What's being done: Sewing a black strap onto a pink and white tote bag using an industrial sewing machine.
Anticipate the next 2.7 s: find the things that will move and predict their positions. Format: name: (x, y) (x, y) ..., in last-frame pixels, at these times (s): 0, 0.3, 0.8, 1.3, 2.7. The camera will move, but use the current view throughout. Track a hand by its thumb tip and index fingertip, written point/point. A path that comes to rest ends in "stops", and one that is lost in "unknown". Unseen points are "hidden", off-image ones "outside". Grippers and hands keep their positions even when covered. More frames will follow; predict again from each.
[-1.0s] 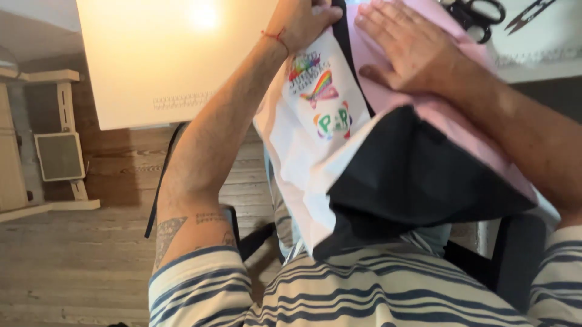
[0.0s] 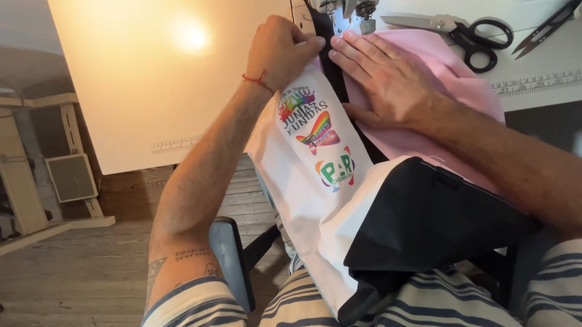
pink, white and black tote bag with black strap: (377, 177) (378, 179) (383, 153) stops
left hand: (321, 45)/(302, 54) (317, 44)/(299, 54) (320, 21)/(306, 29) (317, 24)/(300, 31) (313, 24)/(298, 29)
right hand: (340, 109)/(334, 53) (337, 107)/(330, 50) (342, 82)/(335, 28) (343, 86)/(333, 30) (339, 93)/(331, 40)

